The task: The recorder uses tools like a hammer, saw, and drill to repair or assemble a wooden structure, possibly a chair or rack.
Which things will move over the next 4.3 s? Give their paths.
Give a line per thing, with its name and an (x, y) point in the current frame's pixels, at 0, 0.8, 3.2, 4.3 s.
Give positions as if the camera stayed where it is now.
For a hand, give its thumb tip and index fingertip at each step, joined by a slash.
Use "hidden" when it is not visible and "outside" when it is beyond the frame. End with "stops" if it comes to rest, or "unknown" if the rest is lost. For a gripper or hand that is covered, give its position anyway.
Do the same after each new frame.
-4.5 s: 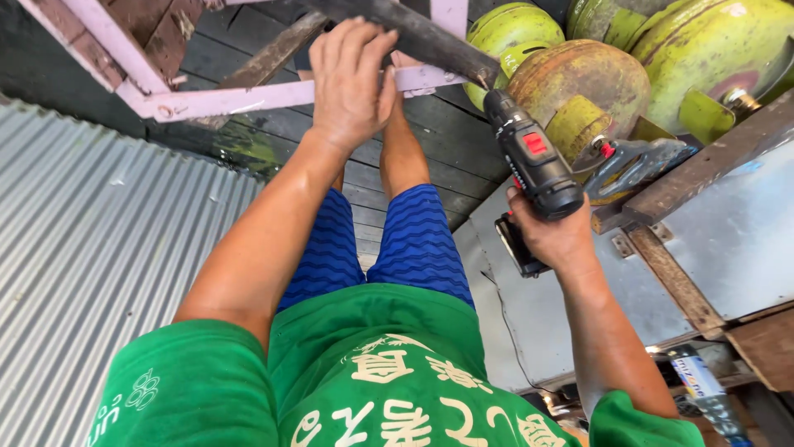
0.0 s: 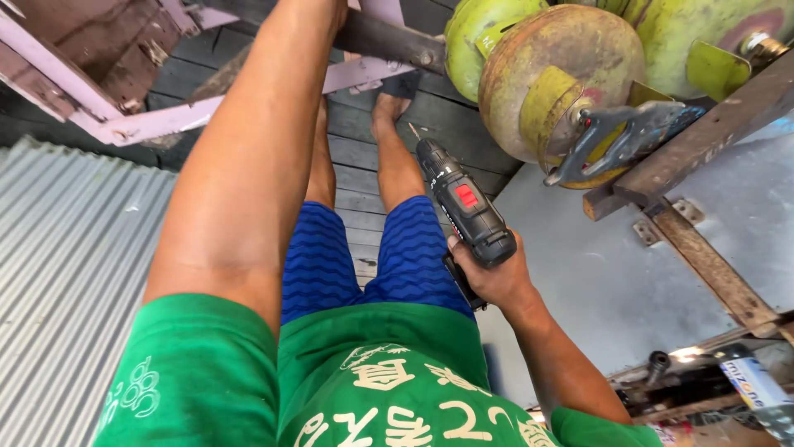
black and red cordless drill: (465, 209) (481, 240) (498, 202) (479, 170)
pink wooden frame with dark plank: hidden (197, 148) hidden (229, 46)
right hand: (451, 241)/(453, 231) (466, 260)/(468, 251) (484, 233)/(486, 229) (468, 209)/(469, 199)

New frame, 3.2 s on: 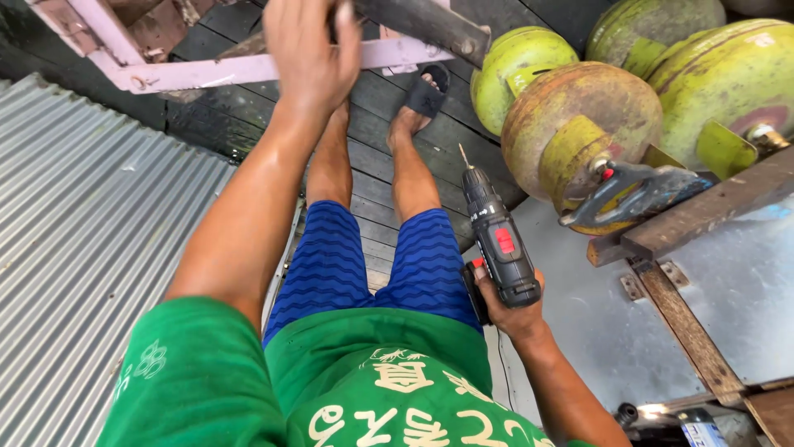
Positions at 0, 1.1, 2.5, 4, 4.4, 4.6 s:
black and red cordless drill: (499, 242) (488, 208) (474, 213) (471, 188) (470, 187) (476, 183)
pink wooden frame with dark plank: hidden (274, 33) (253, 33) (291, 27) (253, 36) (253, 37)
right hand: (479, 269)/(482, 266) (469, 242)/(472, 233) (455, 245)/(459, 237) (452, 223)/(455, 213) (448, 219)/(454, 208) (451, 217)/(457, 203)

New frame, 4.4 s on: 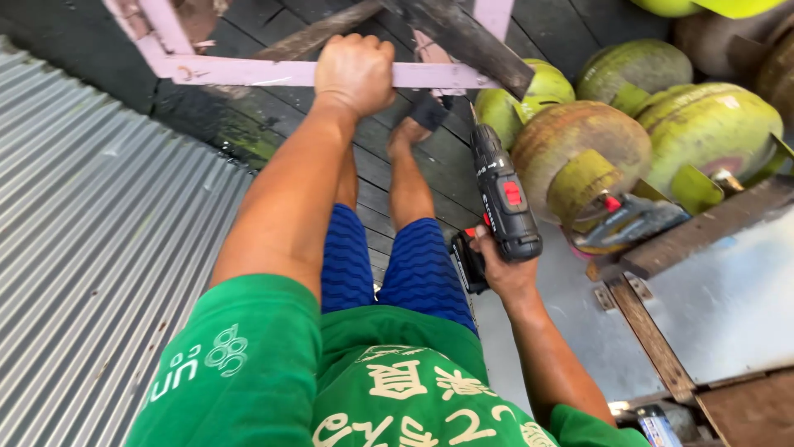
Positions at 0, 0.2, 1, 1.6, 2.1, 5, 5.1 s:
black and red cordless drill: (504, 201) (511, 198) (478, 221) (494, 225) (494, 229) (460, 201) (466, 204)
pink wooden frame with dark plank: (310, 37) (309, 38) (297, 25) (341, 16) hidden hidden outside
left hand: (385, 78)/(380, 64) (384, 78)/(378, 65) (401, 87)/(377, 57) (441, 81)/(458, 40) unknown
right hand: (480, 230)/(486, 220) (483, 228)/(490, 216) (456, 245)/(459, 240) (473, 247)/(478, 242) (475, 251)/(480, 247) (439, 235)/(445, 231) (444, 240)/(451, 233)

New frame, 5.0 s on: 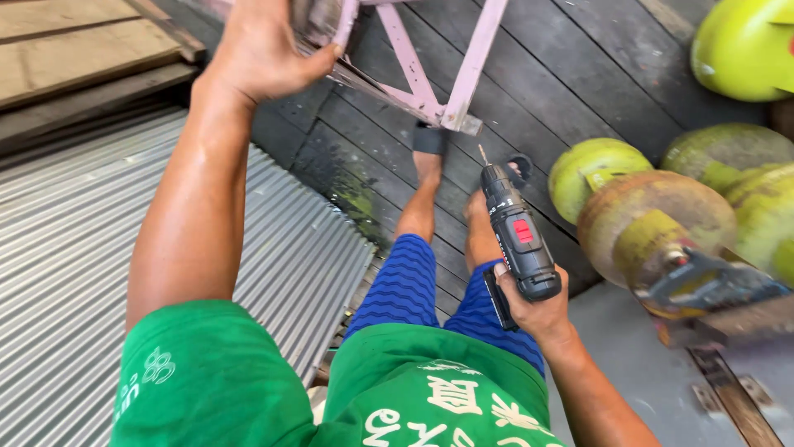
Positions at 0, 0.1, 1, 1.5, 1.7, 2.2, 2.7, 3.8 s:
black and red cordless drill: (517, 238) (523, 242) (528, 249) (549, 258) (553, 257) (553, 260) (561, 251) (557, 200)
pink wooden frame with dark plank: hidden (392, 54) hidden hidden (404, 33) (381, 44) (376, 54) (370, 49)
right hand: (498, 269)/(504, 266) (503, 274)/(510, 269) (507, 279)/(513, 275) (525, 283)/(531, 280) (529, 281)/(536, 274) (534, 281)/(542, 274) (539, 273)/(546, 270) (536, 225)/(550, 216)

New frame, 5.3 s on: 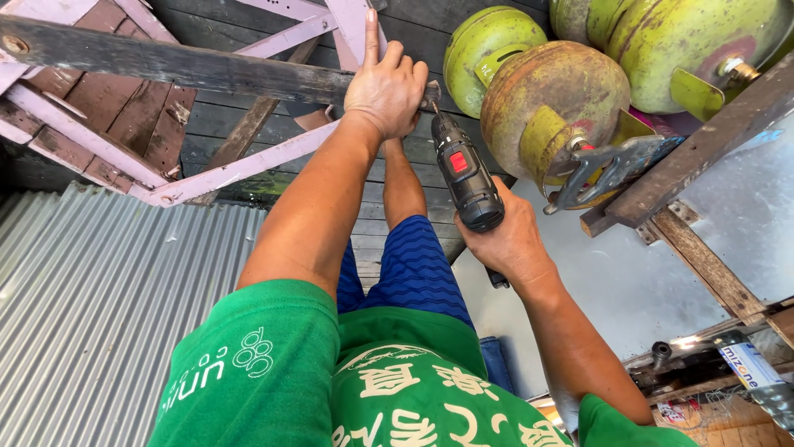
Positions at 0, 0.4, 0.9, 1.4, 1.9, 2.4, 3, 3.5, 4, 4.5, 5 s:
black and red cordless drill: (464, 174) (466, 174) (467, 171) (467, 167) (466, 165) (465, 163) (464, 159) (462, 158) (459, 153) stops
right hand: (460, 211)/(471, 193) (459, 210)/(470, 190) (457, 207)/(468, 186) (460, 204)/(470, 183) (460, 201)/(472, 182) (460, 201)/(471, 182) (461, 196)/(469, 177) (460, 193)/(466, 174) (458, 188)/(466, 168) stops

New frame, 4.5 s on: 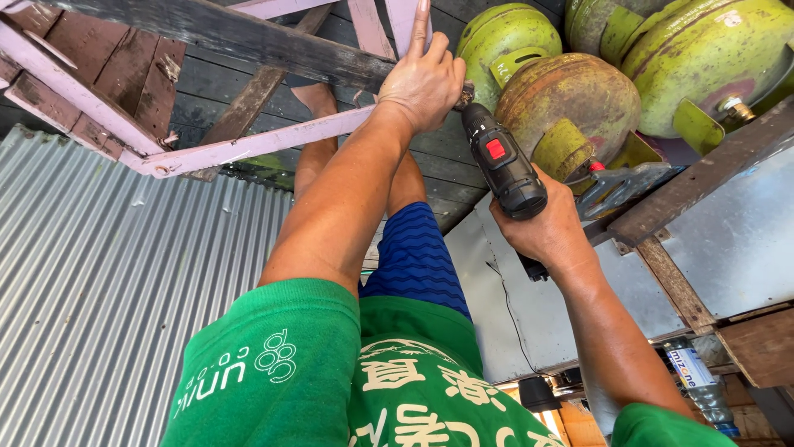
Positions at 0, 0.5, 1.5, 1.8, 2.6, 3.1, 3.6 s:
black and red cordless drill: (501, 163) (502, 160) (502, 156) (501, 155) (504, 153) (510, 160) (568, 224)
right hand: (497, 198)/(507, 182) (499, 196)/(505, 179) (498, 194)/(506, 176) (497, 193)/(506, 177) (499, 191)/(509, 175) (507, 202)/(516, 177) (535, 251)/(542, 242)

